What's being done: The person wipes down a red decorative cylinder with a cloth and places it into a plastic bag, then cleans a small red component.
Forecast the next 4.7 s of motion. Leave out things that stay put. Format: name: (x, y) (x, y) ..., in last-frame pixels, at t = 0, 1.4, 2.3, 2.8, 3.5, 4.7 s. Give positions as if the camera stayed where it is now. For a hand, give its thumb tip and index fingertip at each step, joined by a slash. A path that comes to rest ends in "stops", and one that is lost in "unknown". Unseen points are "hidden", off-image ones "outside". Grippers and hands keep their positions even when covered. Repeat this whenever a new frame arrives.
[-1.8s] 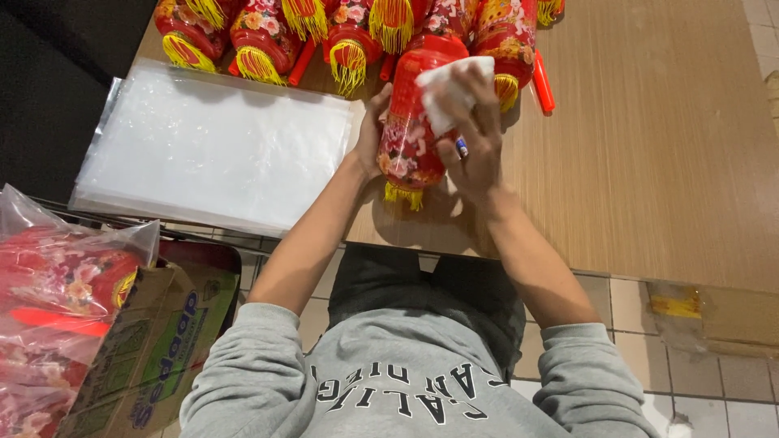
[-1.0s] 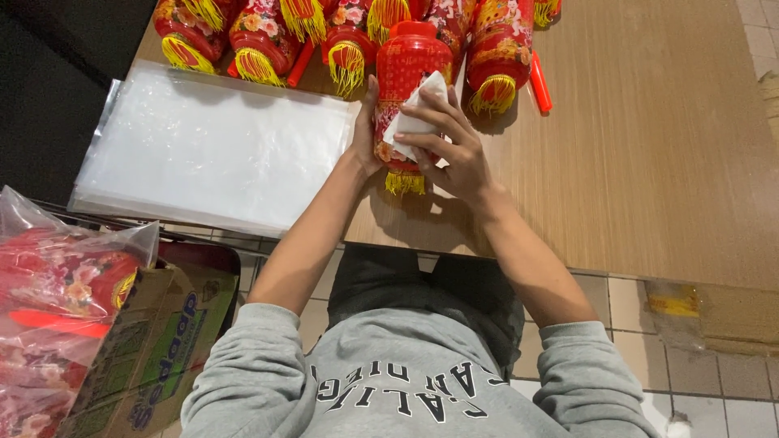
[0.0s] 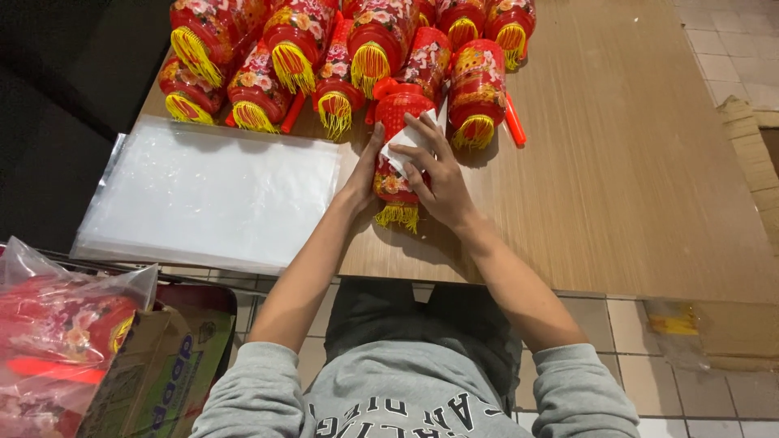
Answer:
red lantern with yellow tassel: (402, 146) (410, 169) (375, 128) (381, 133) (418, 162) (419, 184)
white wiping cloth: (410, 141) (437, 135) (388, 165) (395, 164) (462, 118) (439, 136)
left hand: (380, 126)/(412, 133) (389, 151)/(420, 135) (327, 123)/(391, 107) (331, 119)/(399, 108) (398, 174)/(408, 118) (393, 185)/(422, 146)
right hand: (406, 164)/(388, 148) (436, 145)/(432, 116) (381, 188)/(369, 172) (387, 188)/(378, 171) (479, 136)/(462, 117) (455, 196)/(431, 131)

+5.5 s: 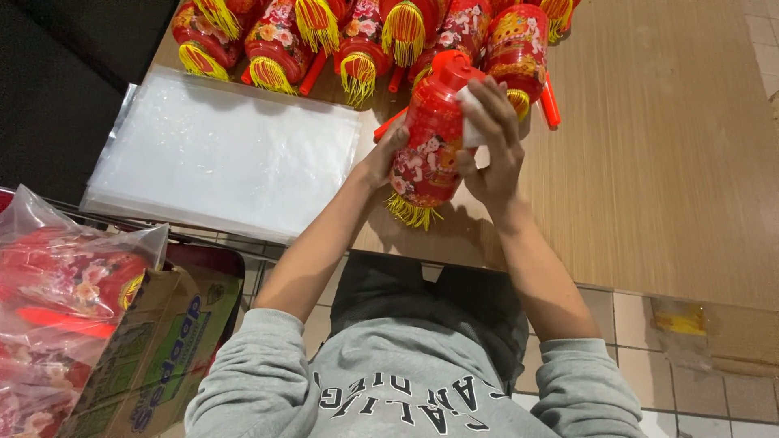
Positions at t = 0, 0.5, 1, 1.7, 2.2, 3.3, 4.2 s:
red lantern with yellow tassel: (436, 136) (435, 137) (416, 98) (408, 99) (435, 128) (419, 104) (418, 98)
white wiping cloth: (473, 119) (477, 113) (412, 150) (423, 147) (472, 109) (419, 153) (422, 150)
left hand: (409, 131)/(442, 104) (422, 110)/(451, 106) (363, 83)/(429, 81) (365, 82)/(437, 88) (391, 93)/(456, 100) (378, 82)/(434, 86) (372, 91)/(425, 91)
right hand: (460, 150)/(464, 104) (464, 151)/(470, 95) (406, 209)/(380, 176) (416, 167)/(418, 146) (481, 129)/(474, 89) (415, 181)/(395, 173) (412, 173)/(406, 159)

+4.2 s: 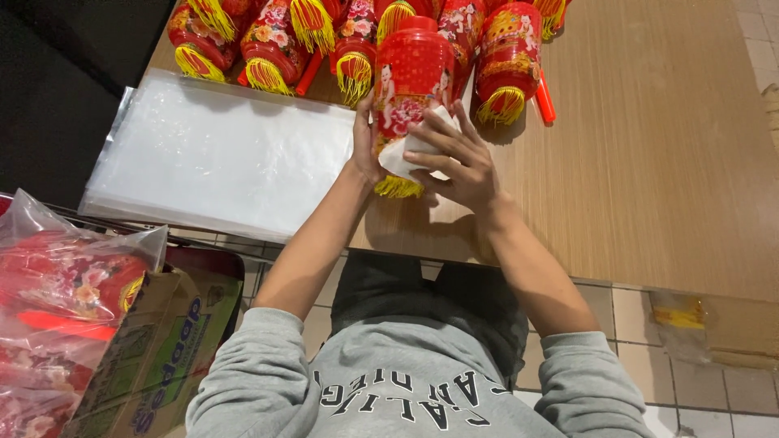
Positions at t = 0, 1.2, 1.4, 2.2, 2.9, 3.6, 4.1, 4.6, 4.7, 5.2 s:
red lantern with yellow tassel: (411, 97) (448, 128) (444, 122) (450, 153) (443, 157) (438, 148) (440, 144) (439, 147) (434, 147) (431, 135)
white wiping cloth: (415, 148) (477, 94) (482, 89) (475, 57) (472, 86) (456, 79) (503, 75) (504, 68) (517, 65) (482, 70)
left hand: (365, 91)/(418, 90) (454, 166)/(430, 92) (452, 163)/(424, 85) (434, 184)/(460, 100) (418, 153)/(446, 125) (398, 148)/(436, 134) (334, 157)/(380, 151) (389, 124)/(435, 129) stops
right hand: (406, 171)/(399, 158) (483, 124)/(476, 95) (492, 123)/(483, 92) (541, 94)/(503, 46) (503, 97)/(480, 85) (506, 93)/(466, 72) (499, 86)/(493, 81) (505, 89)/(520, 90) (540, 87)/(533, 89) (498, 96)/(496, 78)

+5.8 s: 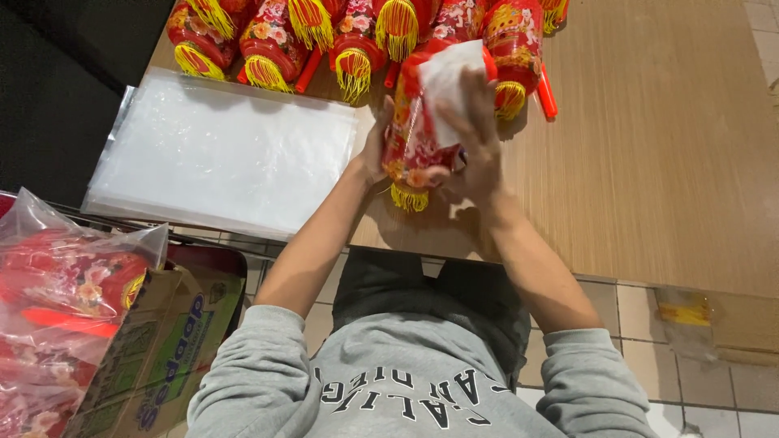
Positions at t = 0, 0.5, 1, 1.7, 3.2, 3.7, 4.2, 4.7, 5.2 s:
red lantern with yellow tassel: (425, 119) (421, 113) (395, 90) (419, 110) (407, 92) (414, 99) (411, 108) (431, 126) (438, 119)
white wiping cloth: (452, 85) (453, 97) (413, 118) (433, 114) (409, 128) (412, 131) (433, 110) (451, 110) (443, 121)
left hand: (389, 99)/(449, 106) (380, 97)/(436, 99) (349, 80)/(417, 69) (377, 87)/(427, 87) (363, 81)/(418, 81) (366, 84)/(431, 91) (376, 86)/(449, 95) (401, 108)/(446, 118) (430, 142)/(425, 83)
right hand: (421, 175)/(436, 102) (461, 115)/(456, 91) (412, 147)/(415, 129) (438, 135)/(435, 102) (405, 162)/(401, 148) (408, 165)/(405, 151) (435, 148)/(430, 112) (445, 137)/(443, 116) (427, 148)/(430, 127)

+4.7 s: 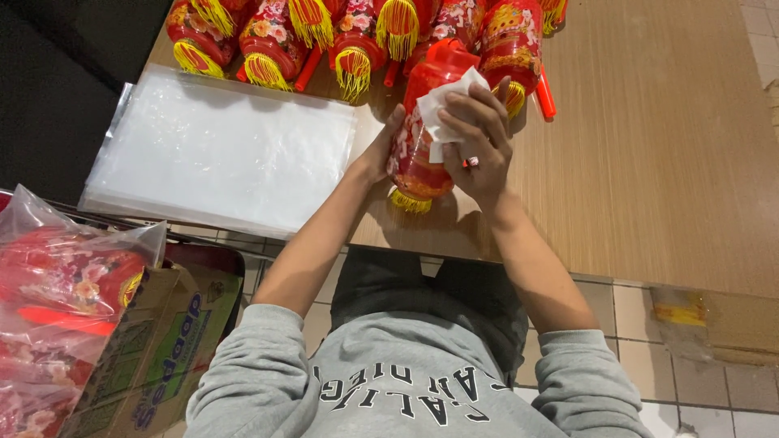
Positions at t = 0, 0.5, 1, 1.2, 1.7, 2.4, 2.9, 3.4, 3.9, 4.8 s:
red lantern with yellow tassel: (430, 125) (437, 119) (432, 136) (428, 134) (424, 139) (418, 143) (421, 154) (426, 177) stops
white wiping cloth: (450, 109) (443, 120) (481, 114) (474, 116) (472, 120) (472, 109) (486, 88) (484, 107) (493, 116) (501, 123)
left hand: (401, 107)/(445, 118) (430, 142)/(424, 82) (396, 116)/(432, 121) (391, 108)/(431, 118) (386, 95)/(446, 106) (393, 103)/(444, 117) (406, 111)/(446, 140) (410, 127)/(440, 163) (413, 132)/(439, 171) (396, 127)/(439, 159)
right hand: (444, 137)/(442, 116) (426, 147)/(430, 126) (493, 124)/(482, 96) (484, 125)/(478, 96) (484, 123)/(471, 92) (485, 126)/(470, 102) (475, 101)/(501, 71) (461, 100)/(480, 82) (462, 100)/(481, 87) (474, 113)/(485, 97)

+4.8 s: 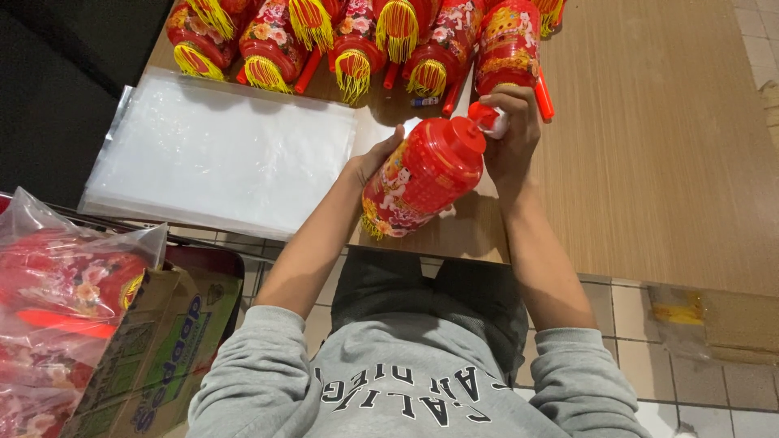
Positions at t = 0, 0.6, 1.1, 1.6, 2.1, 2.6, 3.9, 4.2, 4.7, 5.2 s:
red lantern with yellow tassel: (424, 178) (411, 121) (414, 113) (407, 105) (407, 105) (401, 98) (385, 91) (387, 89) (399, 94) (401, 97)
white wiping cloth: (497, 124) (508, 111) (483, 112) (428, 131) (432, 128) (408, 120) (454, 112) (394, 210) (397, 179) (439, 168)
left hand: (393, 129)/(436, 160) (366, 95)/(447, 102) (368, 88)/(439, 94) (364, 82)/(422, 84) (363, 82)/(420, 81) (357, 82)/(416, 89) (333, 87)/(425, 82) (331, 90)/(414, 71) (346, 95)/(406, 72) (353, 95)/(437, 95)
right hand: (471, 115)/(481, 98) (518, 97)/(518, 90) (519, 80)/(493, 69) (457, 136)/(447, 135) (431, 130)/(448, 124) (411, 149)/(411, 133) (463, 122)/(461, 115) (410, 224)/(397, 222) (404, 187)/(403, 177) (415, 184)/(435, 154)

